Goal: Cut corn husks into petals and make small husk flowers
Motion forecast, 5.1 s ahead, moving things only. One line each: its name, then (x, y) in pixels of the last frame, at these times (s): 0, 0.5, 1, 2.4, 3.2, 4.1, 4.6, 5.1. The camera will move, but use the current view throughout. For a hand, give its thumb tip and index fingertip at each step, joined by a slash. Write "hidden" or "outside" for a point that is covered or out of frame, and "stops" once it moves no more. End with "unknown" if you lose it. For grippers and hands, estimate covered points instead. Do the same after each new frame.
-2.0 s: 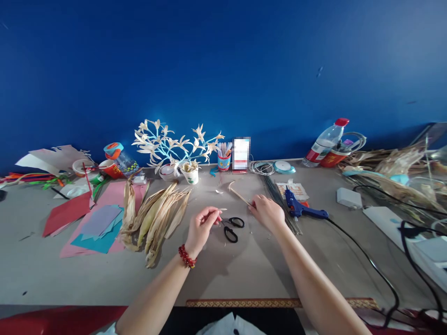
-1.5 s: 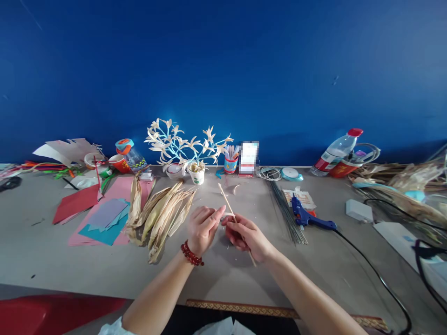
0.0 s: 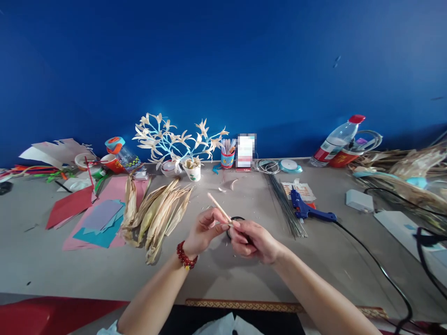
wooden chopstick: (230, 221) (229, 216) (248, 211) (254, 204) (248, 209) (230, 221) stops
small corn husk petal: (229, 223) (231, 214) (223, 210) (231, 217) (230, 212) (230, 223) (230, 222) (228, 216)
left hand: (227, 225)/(223, 226) (227, 221)/(224, 224) (221, 214)/(217, 217) (225, 219)/(222, 221) (229, 219)/(227, 218) (225, 221)/(226, 223) (228, 224)/(229, 226) (224, 220)/(225, 221)
right hand: (238, 219)/(248, 239) (228, 218)/(234, 237) (246, 208)/(252, 232) (243, 209)/(242, 212) (233, 215)/(233, 218) (239, 220)/(255, 240) (227, 223)/(243, 239) (229, 221)/(242, 236)

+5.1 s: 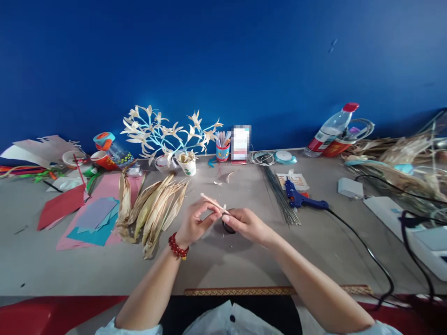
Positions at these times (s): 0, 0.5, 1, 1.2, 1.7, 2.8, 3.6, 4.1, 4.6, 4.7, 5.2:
wooden chopstick: (225, 211) (236, 223) (226, 200) stops
left hand: (221, 213)/(222, 213) (222, 215)/(222, 216) (219, 213)/(217, 218) (224, 219)/(227, 224) (225, 211)/(226, 214) (218, 210)/(221, 214) (222, 211)/(225, 211) (221, 214)/(224, 219) stops
right hand: (226, 214)/(239, 227) (239, 218)/(256, 241) (236, 205)/(234, 197) (229, 214)/(225, 213) (230, 211)/(226, 209) (233, 208)/(233, 212) (233, 208)/(233, 211) (233, 209)/(232, 213) stops

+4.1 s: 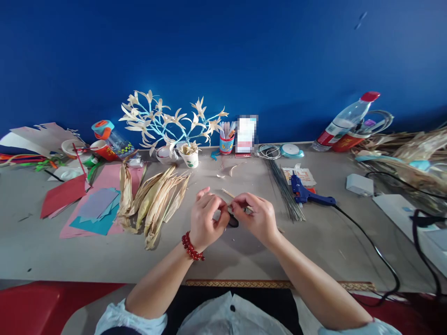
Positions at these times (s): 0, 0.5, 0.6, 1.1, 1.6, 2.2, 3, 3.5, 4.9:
left hand: (224, 208)/(226, 213) (224, 209)/(227, 213) (224, 209)/(226, 214) (222, 207)/(223, 213) (223, 207)/(223, 213) (224, 208)/(226, 209) (227, 207)/(228, 208) (224, 206)/(226, 208) (221, 203)/(221, 201)

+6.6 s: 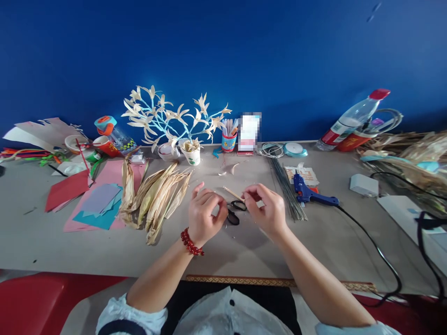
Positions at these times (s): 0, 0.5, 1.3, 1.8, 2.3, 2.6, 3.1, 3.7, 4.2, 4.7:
small corn husk petal: (226, 204) (230, 202) (221, 198) (221, 175) stops
pale dried corn husk: (180, 195) (180, 195) (180, 195) (180, 195) (180, 195) (180, 195) (180, 195) (181, 192) (235, 196) (232, 194)
black-handled scissors: (231, 210) (231, 210) (231, 210) (231, 210) (231, 210) (231, 210) (251, 224) (257, 225) stops
left hand: (223, 203)/(225, 209) (227, 204)/(231, 205) (219, 198)/(223, 199) (220, 180)/(222, 182) (214, 167)/(219, 167) (224, 202)/(228, 194) (236, 210)/(238, 209) (178, 203)/(180, 204) (228, 195)/(228, 200) (230, 201)/(227, 205)
right hand: (244, 198)/(242, 199) (234, 205)/(233, 208) (245, 197)/(244, 202) (228, 203)/(230, 197) (247, 201)/(245, 200) (250, 200)/(247, 198) (253, 197)/(254, 198) (254, 197)/(253, 198) (232, 200)/(235, 203) (232, 202)/(235, 204)

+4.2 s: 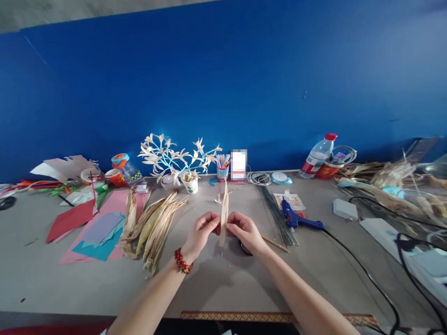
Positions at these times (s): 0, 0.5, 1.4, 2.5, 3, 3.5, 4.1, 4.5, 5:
wooden chopstick: (271, 243) (271, 243) (271, 243) (271, 243) (271, 243) (271, 243) (217, 223) (223, 215) (225, 214)
pale dried corn husk: (224, 218) (223, 217) (223, 215) (180, 223) stops
thin corn husk strip: hidden hidden hidden (236, 213) (236, 208) (220, 203) (238, 205) (234, 218) (237, 233)
left hand: (221, 219)/(222, 224) (223, 225)/(221, 229) (224, 227)/(222, 234) (221, 223)/(226, 233) (224, 226)/(224, 233) (214, 216)/(219, 217) (220, 222)/(220, 225) (220, 222)/(222, 227) (220, 224)/(221, 232)
right hand: (225, 224)/(228, 227) (225, 226)/(228, 228) (230, 229)/(232, 230) (231, 221)/(230, 223) (237, 220)/(236, 215) (252, 223)/(252, 223) (222, 226)/(224, 225) (226, 220)/(224, 220) (229, 219)/(223, 217)

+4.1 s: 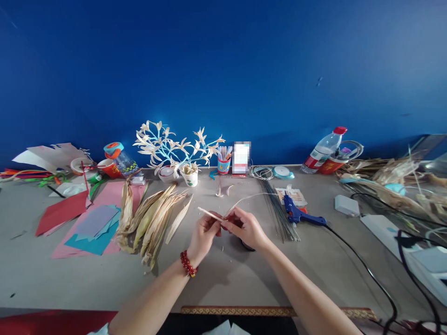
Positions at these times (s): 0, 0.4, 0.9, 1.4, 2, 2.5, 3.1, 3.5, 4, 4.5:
wooden chopstick: (220, 220) (227, 211) (228, 210) (224, 219) (240, 201) (242, 214) (239, 220) (231, 215) (225, 219) (231, 221)
thin corn husk strip: (241, 201) (237, 215) (240, 230) (247, 208) (232, 209) (252, 252) (221, 236) (224, 211) (221, 221) (218, 219)
left hand: (222, 218)/(221, 221) (223, 218)/(223, 223) (222, 220)/(223, 228) (223, 220)/(225, 225) (222, 221)/(224, 228) (219, 227)/(217, 235) (224, 221)/(222, 225) (219, 219)/(220, 228) stops
right hand: (225, 223)/(226, 221) (229, 217)/(226, 215) (231, 215)/(225, 213) (224, 220)/(216, 217) (243, 206)/(238, 200) (235, 214)/(236, 220) (223, 224)/(224, 227) (230, 215)/(221, 208) (226, 222)/(217, 209) (229, 218)/(221, 206)

